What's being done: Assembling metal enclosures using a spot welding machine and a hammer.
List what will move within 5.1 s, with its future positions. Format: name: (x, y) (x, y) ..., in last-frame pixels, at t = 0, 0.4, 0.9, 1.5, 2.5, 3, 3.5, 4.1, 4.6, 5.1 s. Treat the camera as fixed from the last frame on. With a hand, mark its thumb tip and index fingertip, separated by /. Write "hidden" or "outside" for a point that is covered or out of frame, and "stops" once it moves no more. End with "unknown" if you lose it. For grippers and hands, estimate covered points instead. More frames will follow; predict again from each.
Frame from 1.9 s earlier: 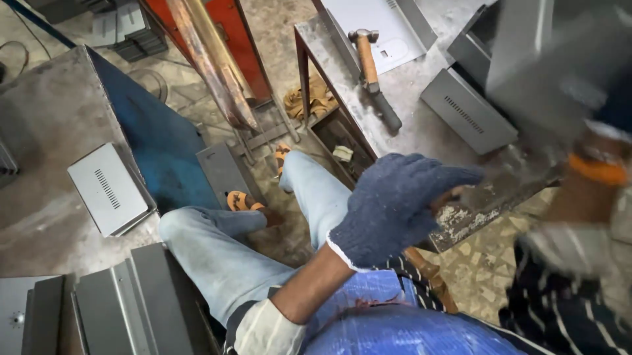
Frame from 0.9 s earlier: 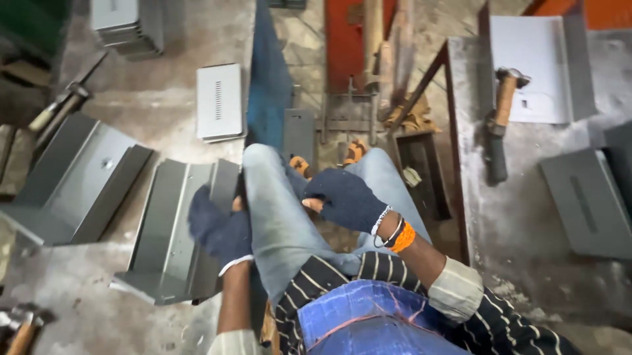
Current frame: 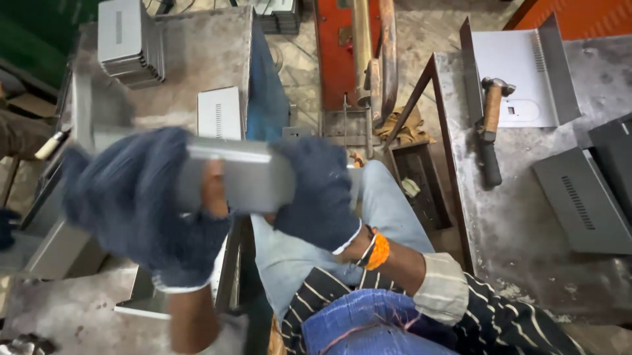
gray metal enclosure body with round hole pattern: (188, 168) (425, 76) (479, 97) (386, 73) (358, 54) (371, 60) (396, 64) (400, 71) (398, 75) (406, 74)
small gray vented end panel: (219, 113) (219, 113) (219, 113) (219, 113) (202, 100) (229, 134) (304, 180) (319, 155) (328, 143) (327, 137)
left hand: (238, 170)/(201, 145) (370, 156)/(371, 146) (426, 162)/(423, 159) (303, 141)/(316, 147) (202, 111)/(192, 108) (263, 145)/(253, 131) (312, 185)/(330, 180) (307, 152)/(332, 165) (312, 133)/(335, 129) (360, 164)/(320, 131)
right hand: (265, 209)/(268, 151) (445, 123)/(419, 106) (453, 148)/(444, 138) (404, 124)/(399, 112) (404, 124)/(398, 107) (405, 124)/(400, 114) (413, 131)/(409, 118) (414, 131)/(410, 120) (411, 128)/(407, 119) (414, 126)/(412, 117)

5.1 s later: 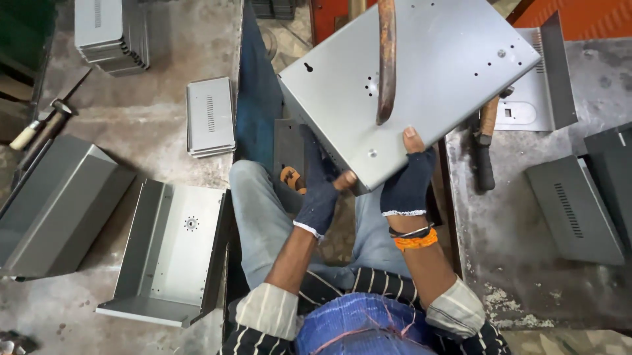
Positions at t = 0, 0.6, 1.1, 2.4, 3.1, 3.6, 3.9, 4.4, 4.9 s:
gray metal enclosure body with round hole pattern: (407, 81) (444, 63) (439, 51) (440, 69) (430, 52) (426, 53) (423, 54) (419, 59) (418, 64)
small gray vented end panel: (318, 138) (345, 94) (340, 81) (352, 139) (407, 151) (404, 153) (404, 150) (408, 148) (410, 148)
left hand: (352, 168)/(310, 130) (375, 167)/(334, 87) (374, 153)/(332, 77) (344, 155)/(311, 96) (337, 124)/(350, 102) (333, 128)/(347, 100) (330, 125)/(346, 100) (335, 124)/(347, 103) (336, 132)/(349, 109)
right hand: (410, 130)/(408, 118) (425, 115)/(423, 103) (420, 102)/(414, 94) (437, 127)/(435, 110) (486, 91)/(479, 88) (483, 92)/(477, 91) (483, 87)/(477, 86) (484, 81)/(474, 85) (485, 87)/(473, 89)

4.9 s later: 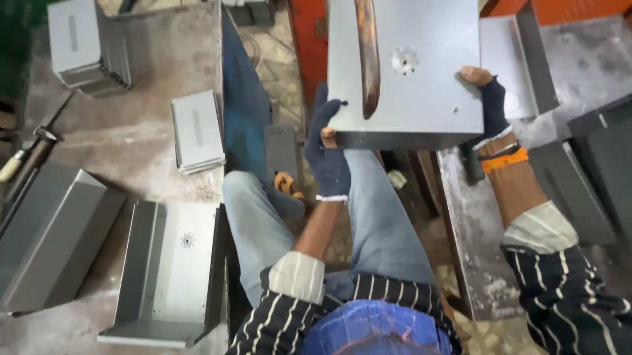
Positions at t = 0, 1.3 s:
small gray vented end panel: (403, 141) (417, 135)
left hand: (329, 130)/(340, 108) (367, 135)/(346, 96)
right hand: (472, 78)/(460, 80) (476, 59)/(465, 66)

